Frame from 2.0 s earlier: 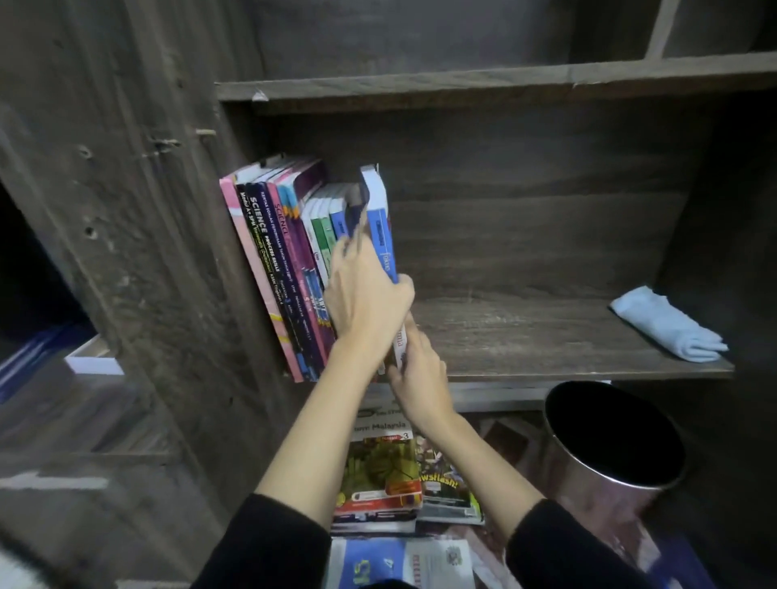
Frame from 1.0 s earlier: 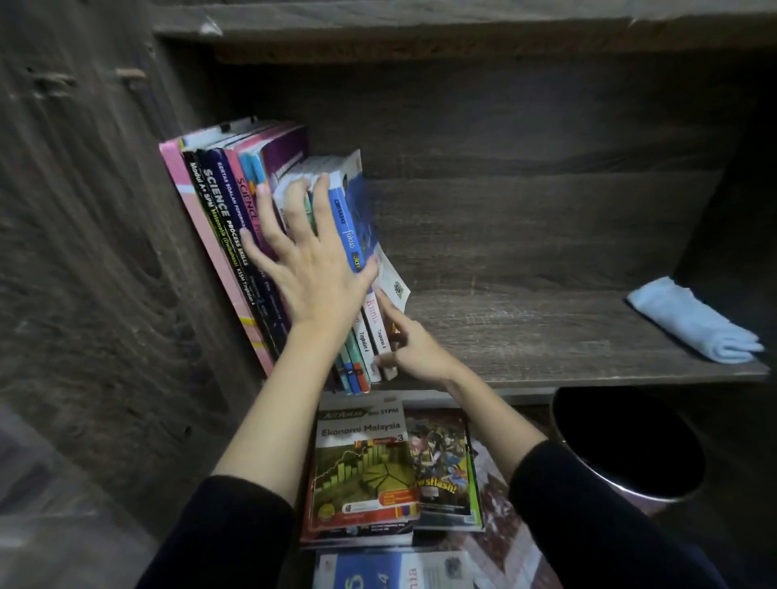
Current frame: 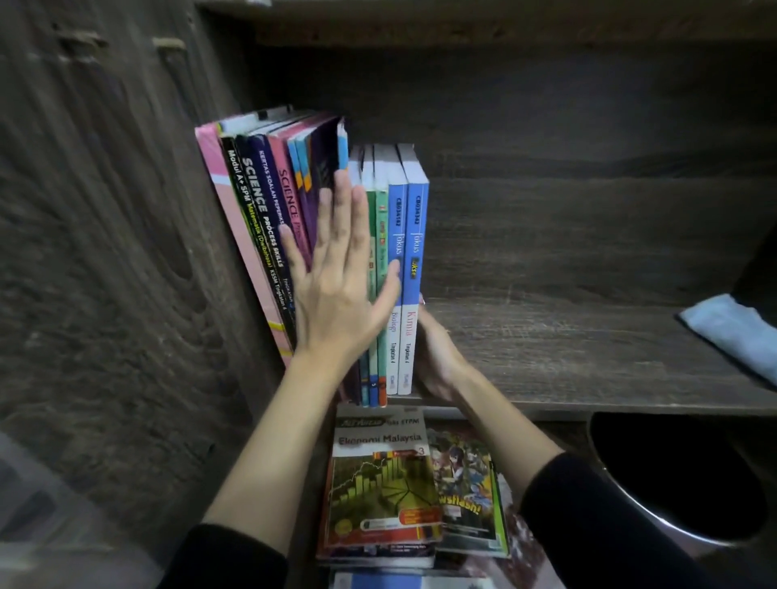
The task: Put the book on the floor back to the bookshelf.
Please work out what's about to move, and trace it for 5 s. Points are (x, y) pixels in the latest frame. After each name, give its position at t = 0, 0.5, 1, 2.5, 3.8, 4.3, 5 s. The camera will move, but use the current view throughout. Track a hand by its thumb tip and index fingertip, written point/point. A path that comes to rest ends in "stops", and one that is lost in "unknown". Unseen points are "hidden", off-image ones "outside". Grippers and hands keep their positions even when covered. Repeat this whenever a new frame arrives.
blue and white Kimia book: (414, 277) (401, 276) (399, 275) (395, 262) (392, 234) (407, 328) (407, 328)
purple exam paper book: (272, 206) (272, 206) (272, 206) (272, 206) (272, 206) (285, 292) (218, 358)
left hand: (394, 252)/(349, 183) (367, 349)/(318, 285) (367, 355)/(317, 287) (317, 228)/(299, 116) (237, 197)/(222, 95) (254, 204)/(237, 123) (226, 234)/(165, 139)
right hand: (410, 297)/(380, 303) (407, 314)/(393, 307) (366, 402)/(403, 310) (343, 379)/(411, 278) (357, 234)/(380, 126) (325, 214)/(280, 120) (322, 215)/(278, 111)

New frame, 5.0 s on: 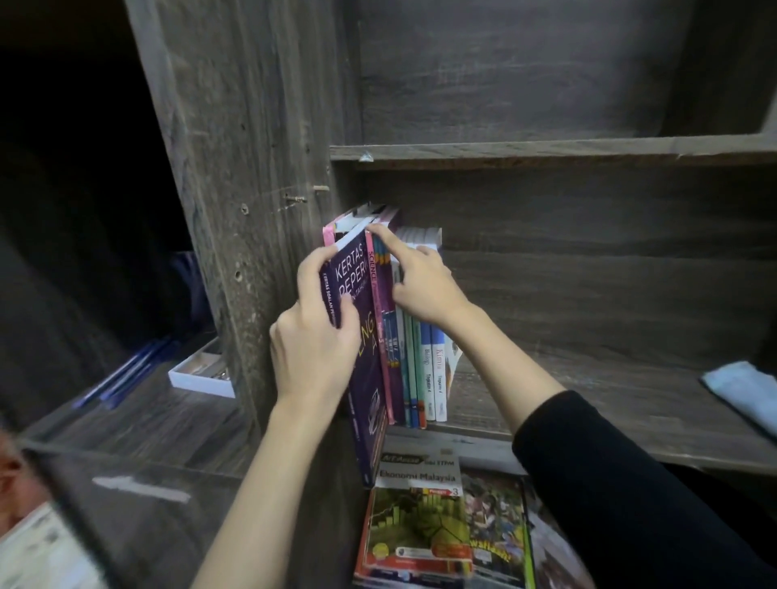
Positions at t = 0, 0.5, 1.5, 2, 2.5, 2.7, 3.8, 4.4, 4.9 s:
purple exam paper book: (362, 346) (361, 344) (286, 413) (320, 398) (331, 346) (333, 312) (343, 318) (346, 313) (343, 309)
left hand: (345, 291)/(327, 244) (361, 340)/(318, 281) (268, 348)/(206, 229) (303, 311)/(263, 174) (326, 270)/(299, 146) (330, 233)/(313, 108) (356, 353)/(341, 330) (362, 360)/(351, 364) (373, 355)/(365, 353)
right hand: (392, 280)/(371, 217) (392, 281)/(373, 219) (348, 260)/(349, 220) (377, 269)/(367, 221) (384, 269)/(377, 220) (379, 275)/(372, 221) (426, 320)/(464, 274) (423, 384)/(440, 337) (429, 381)/(437, 341)

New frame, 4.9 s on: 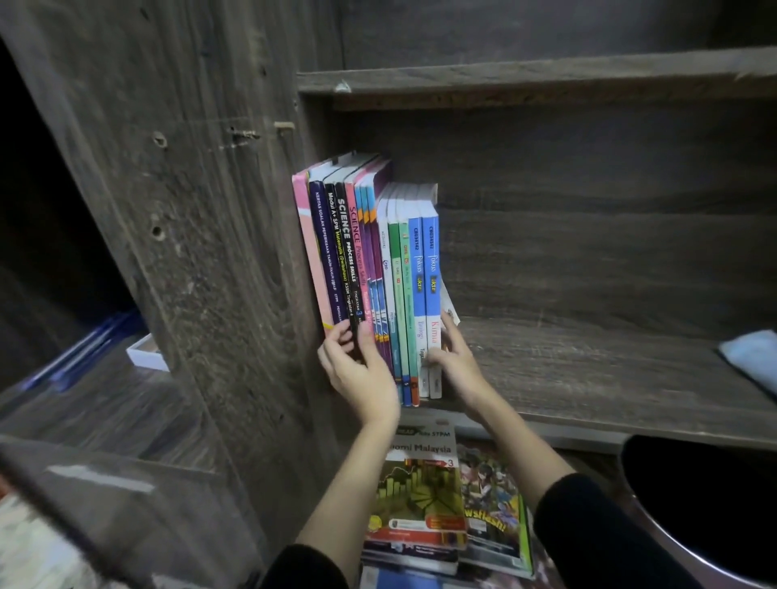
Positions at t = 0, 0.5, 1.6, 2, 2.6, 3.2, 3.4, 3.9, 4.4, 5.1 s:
blue and white Fokus Kimia book: (419, 581) (419, 581) (419, 581) outside outside outside (493, 578) (576, 579) (690, 521) (625, 427)
pink and white Anjakan book: hidden hidden hidden hidden (448, 588) (474, 546) (485, 505) (545, 431) (619, 311) (518, 368)
teal Strategi book: hidden hidden hidden hidden hidden (461, 555) (479, 515) (533, 439) (633, 328) hidden
left hand: (358, 327)/(349, 325) (357, 337)/(352, 342) outside/(358, 586) unknown
right hand: (422, 355)/(431, 310) (452, 318)/(423, 328) (481, 547)/(500, 564) outside outside outside (541, 575)/(535, 563) (555, 533)/(564, 465) (650, 453)/(654, 433) (652, 413)/(675, 409)

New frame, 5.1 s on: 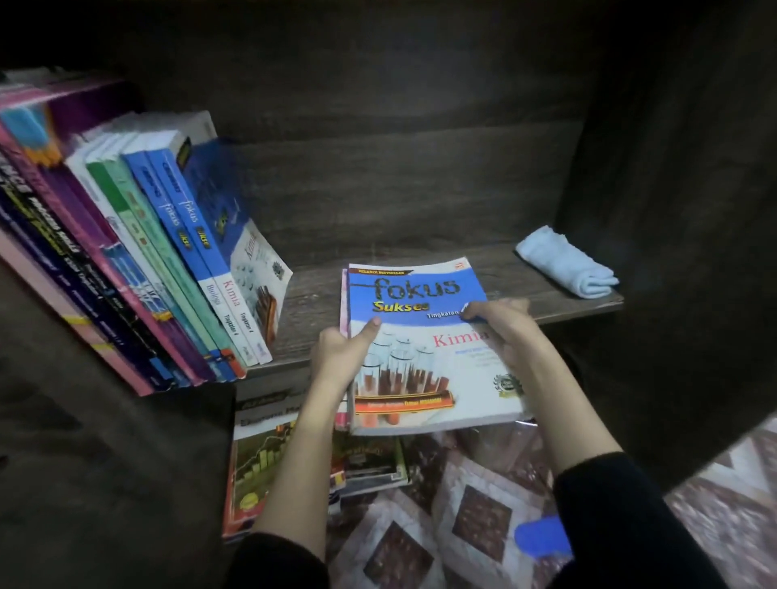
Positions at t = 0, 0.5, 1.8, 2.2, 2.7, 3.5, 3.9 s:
blue and white Fokus Kimia book: (425, 342) (416, 333) (579, 354) (572, 367) (570, 380) (520, 381) (520, 381)
pink and white Anjakan book: (344, 310) (343, 309) (465, 312) (461, 319) (458, 328) (460, 326) (461, 318)
teal Strategi book: hidden hidden (478, 390) (478, 401) (467, 408) (484, 318) (484, 318)
left hand: (375, 313)/(356, 347) (370, 308)/(354, 334) (436, 342)/(404, 316) (427, 350)/(404, 317) (415, 350)/(384, 325) (413, 347)/(406, 329) (425, 339)/(401, 327)
right hand: (461, 320)/(479, 311) (395, 432)/(396, 328) (480, 337)/(481, 320) (483, 369)/(472, 362) (506, 400)/(499, 391) (534, 336)/(555, 343) (519, 314)/(542, 321)

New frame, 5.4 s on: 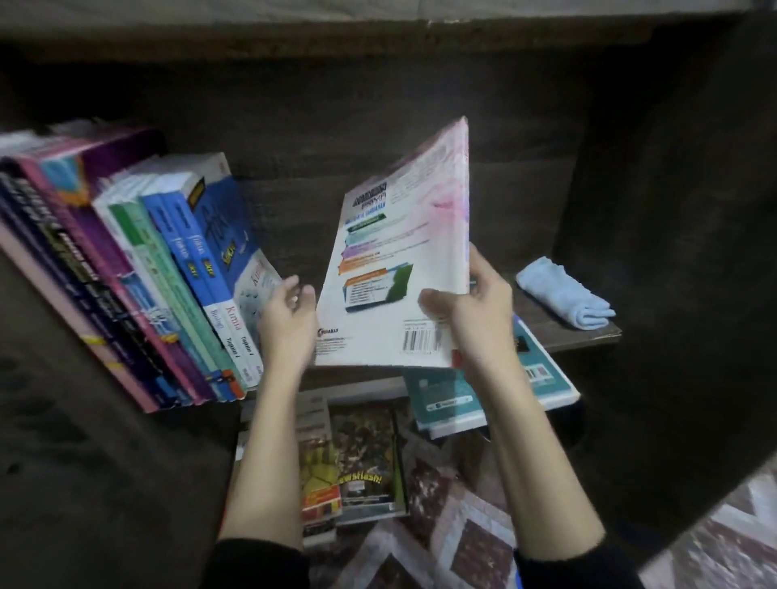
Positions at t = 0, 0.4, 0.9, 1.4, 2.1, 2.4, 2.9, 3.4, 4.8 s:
pink and white Anjakan book: (398, 261) (239, 233) (232, 246) (252, 263) stops
teal Strategi book: (467, 383) (467, 383) (467, 383) (467, 383) (467, 383) (460, 346) (440, 341) (407, 290) (236, 279)
left hand: (305, 282)/(295, 271) (276, 148)/(188, 67) (210, 237)/(187, 188) (205, 222)/(177, 179) (313, 220)/(304, 203) (389, 330)/(374, 341) (396, 343)/(384, 353) (354, 317)/(355, 315) (250, 250)/(207, 187)
right hand: (423, 299)/(430, 239) (294, 338)/(289, 268) (247, 363)/(238, 293) (256, 394)/(266, 309) (410, 302)/(403, 288) (481, 337)/(522, 321) (460, 346)/(500, 341) (434, 308)/(454, 281) (275, 407)/(269, 322)

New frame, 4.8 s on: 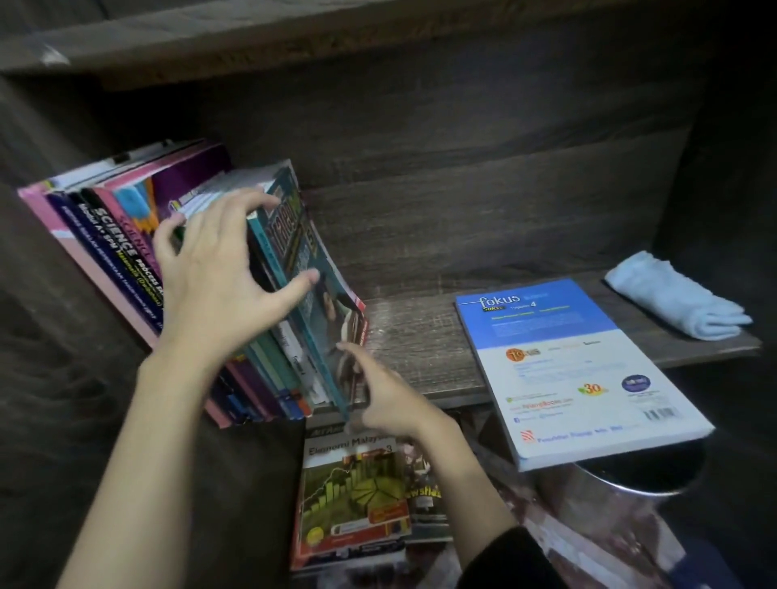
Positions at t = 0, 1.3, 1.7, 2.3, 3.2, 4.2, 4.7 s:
blue and white Fokus Kimia book: (571, 364) (571, 364) (554, 365) (538, 356) (338, 259) (325, 295) (325, 286)
teal Strategi book: (306, 298) (310, 271) stops
left hand: (320, 267)/(274, 202) (415, 249)/(400, 218) (509, 370)/(483, 397) (469, 339)/(463, 362) (345, 169)/(262, 136) (326, 249)/(276, 194) (316, 235)/(271, 191)
right hand: (345, 428)/(336, 336) (469, 325)/(462, 303) (600, 354)/(642, 344) (569, 378)/(561, 364) (381, 349)/(376, 303) (344, 419)/(356, 332) (340, 388)/(360, 333)

